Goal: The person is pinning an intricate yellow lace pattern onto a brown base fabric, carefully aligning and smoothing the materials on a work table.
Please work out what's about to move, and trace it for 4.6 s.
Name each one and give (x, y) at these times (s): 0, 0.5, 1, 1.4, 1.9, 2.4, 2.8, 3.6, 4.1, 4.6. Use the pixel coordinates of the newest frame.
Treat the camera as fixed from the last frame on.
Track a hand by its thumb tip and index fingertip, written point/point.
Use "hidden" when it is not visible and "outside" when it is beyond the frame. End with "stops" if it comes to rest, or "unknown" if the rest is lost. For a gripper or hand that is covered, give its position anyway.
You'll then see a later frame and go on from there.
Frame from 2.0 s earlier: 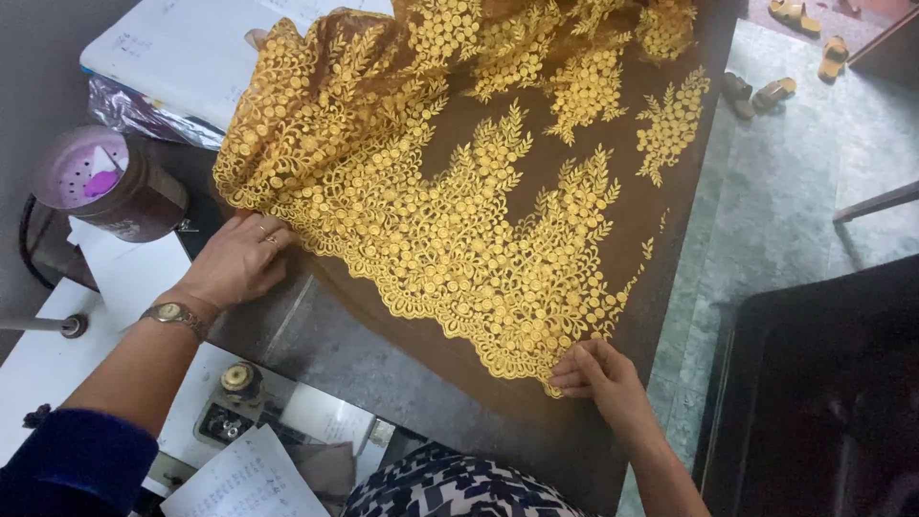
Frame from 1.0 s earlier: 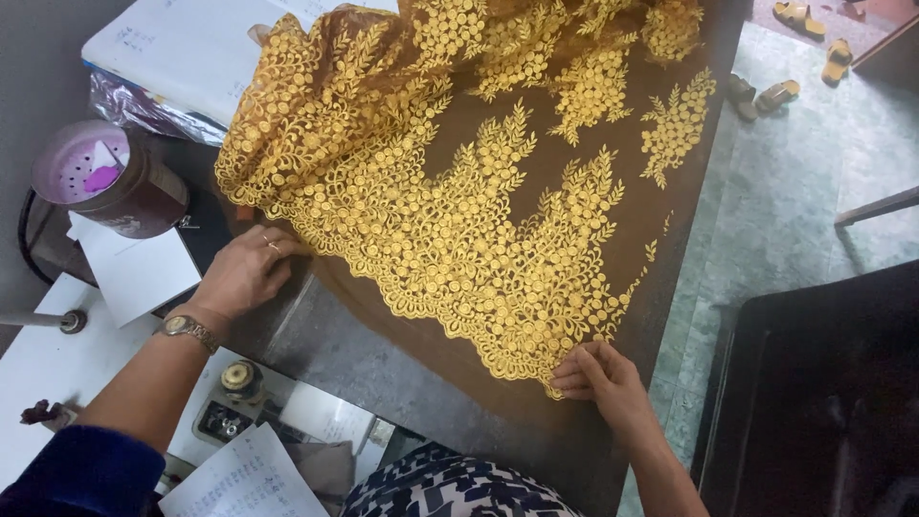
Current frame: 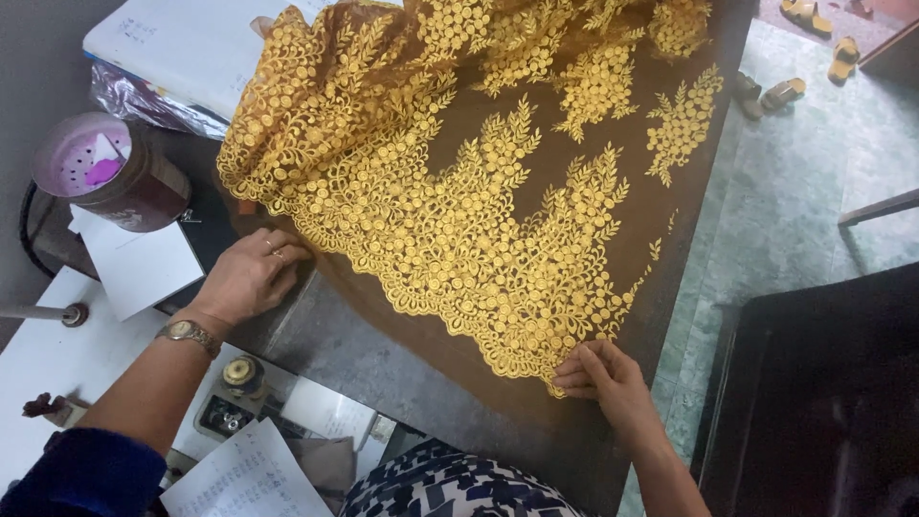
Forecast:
left hand: (291, 269)/(309, 254) (290, 264)/(320, 245) (296, 273)/(298, 262) (305, 265)/(296, 257) (304, 260)/(281, 263) (311, 236)/(321, 230) (298, 256)/(327, 228) (323, 215)/(346, 217) (306, 252)/(330, 227) (300, 236)/(318, 240)

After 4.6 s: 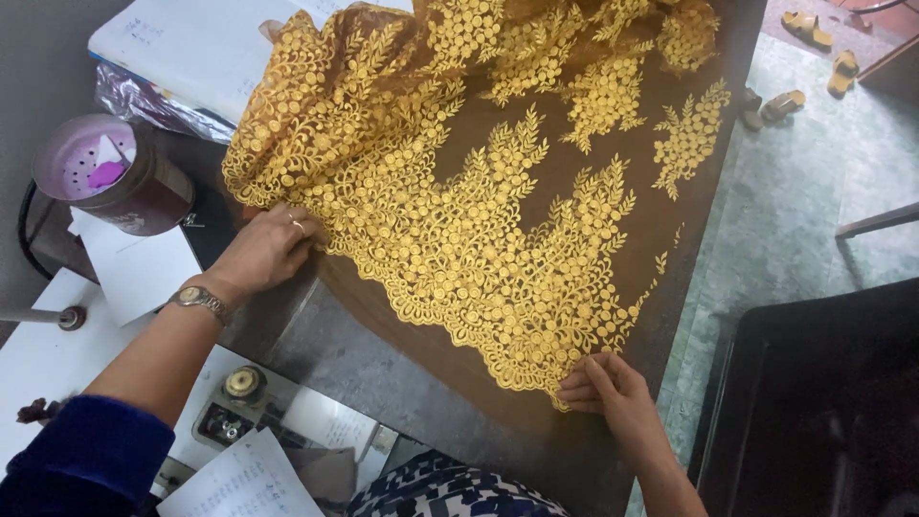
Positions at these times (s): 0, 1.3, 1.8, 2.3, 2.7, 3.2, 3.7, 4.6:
left hand: (304, 243)/(322, 247) (339, 210)/(341, 209) (335, 210)/(341, 208) (328, 269)/(335, 250) (314, 278)/(326, 254) (365, 237)/(362, 198) (432, 282)/(410, 236) (482, 337)/(501, 313)
right hand: (589, 360)/(574, 372) (587, 360)/(573, 371) (587, 360)/(573, 371) (588, 360)/(574, 372) (590, 361)/(577, 371) (590, 354)/(573, 369) (579, 347)/(566, 356) (601, 360)/(592, 356)

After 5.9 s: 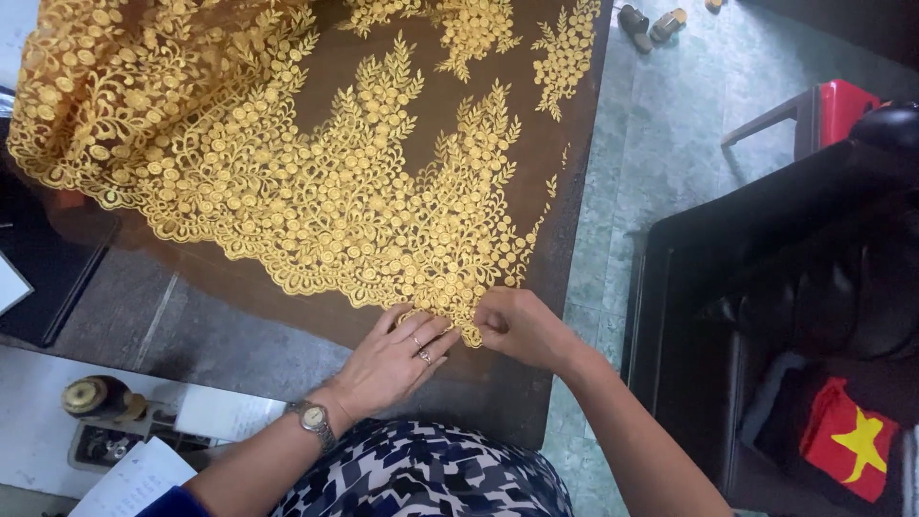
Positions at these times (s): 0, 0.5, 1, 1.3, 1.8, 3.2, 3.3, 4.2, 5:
left hand: (447, 358)/(456, 334) (449, 358)/(455, 336) (449, 360)/(453, 336) (448, 359)/(453, 336) (447, 360)/(452, 336) (436, 349)/(437, 322) stops

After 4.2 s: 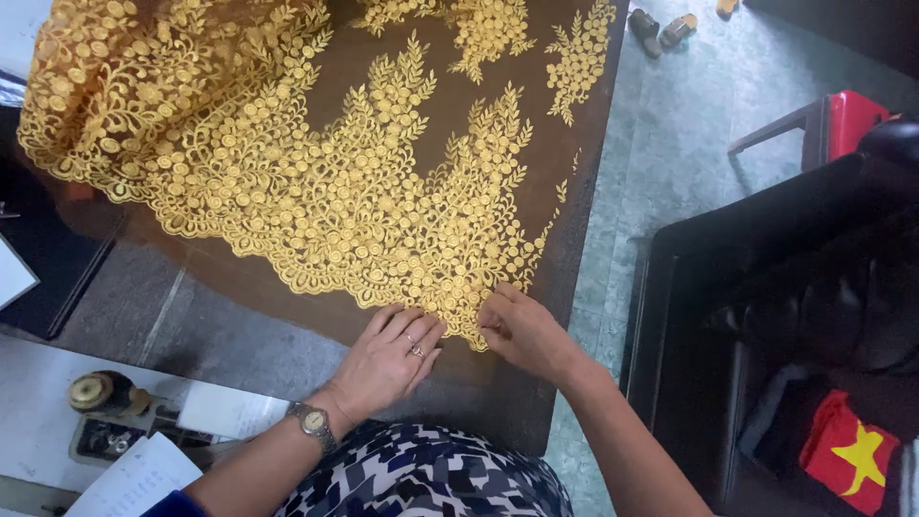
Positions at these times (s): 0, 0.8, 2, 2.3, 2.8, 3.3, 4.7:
sewing needle with thread: (477, 325) (473, 326) (440, 316) (440, 314) (441, 315) (442, 271) (582, 143)
left hand: (441, 352)/(443, 327) (439, 351)/(444, 325) (441, 359)/(432, 350) (441, 359)/(431, 352) (441, 355)/(438, 346) (442, 355)/(447, 339) (441, 355)/(448, 335)
right hand: (486, 332)/(486, 328) (481, 334)/(478, 330) (447, 321)/(450, 317) (447, 320)/(448, 313) (446, 321)/(451, 319) (447, 268)/(444, 270) (593, 149)/(572, 149)

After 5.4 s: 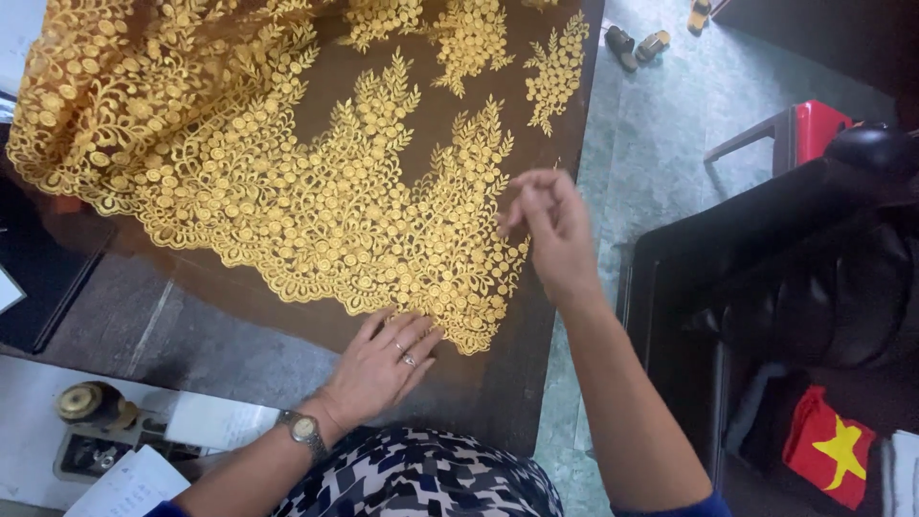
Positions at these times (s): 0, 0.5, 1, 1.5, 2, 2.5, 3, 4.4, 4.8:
sewing needle with thread: (521, 187) (465, 272) (445, 319) (448, 318) (444, 324) (444, 325) (443, 322) (433, 321) (433, 321)
left hand: (434, 361)/(440, 333) (429, 367)/(439, 319) (398, 356)/(403, 326) (405, 361)/(415, 333) stops
right hand: (531, 187)/(515, 183) (470, 274)/(468, 281) (450, 328)/(450, 324) (456, 328)/(452, 324) (450, 335)/(449, 331) (450, 336)/(449, 336) (451, 330)/(450, 333) (443, 331)/(443, 327) (439, 330)/(441, 327)

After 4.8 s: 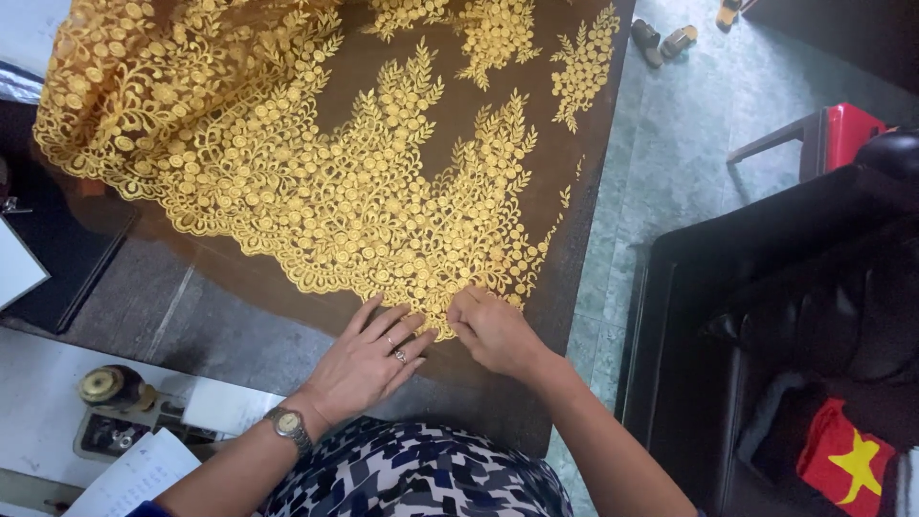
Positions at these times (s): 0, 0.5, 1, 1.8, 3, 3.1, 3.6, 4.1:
sewing needle with thread: (449, 319) (451, 322) (446, 320) (419, 315) (517, 178) (524, 170) (544, 156) (512, 179)
right hand: (455, 327)/(457, 325) (456, 326)/(462, 326) (451, 322)/(456, 323) (425, 321)/(431, 315) (519, 179)/(514, 179) (530, 173)/(525, 173) (549, 159)/(555, 154) (516, 179)/(513, 162)

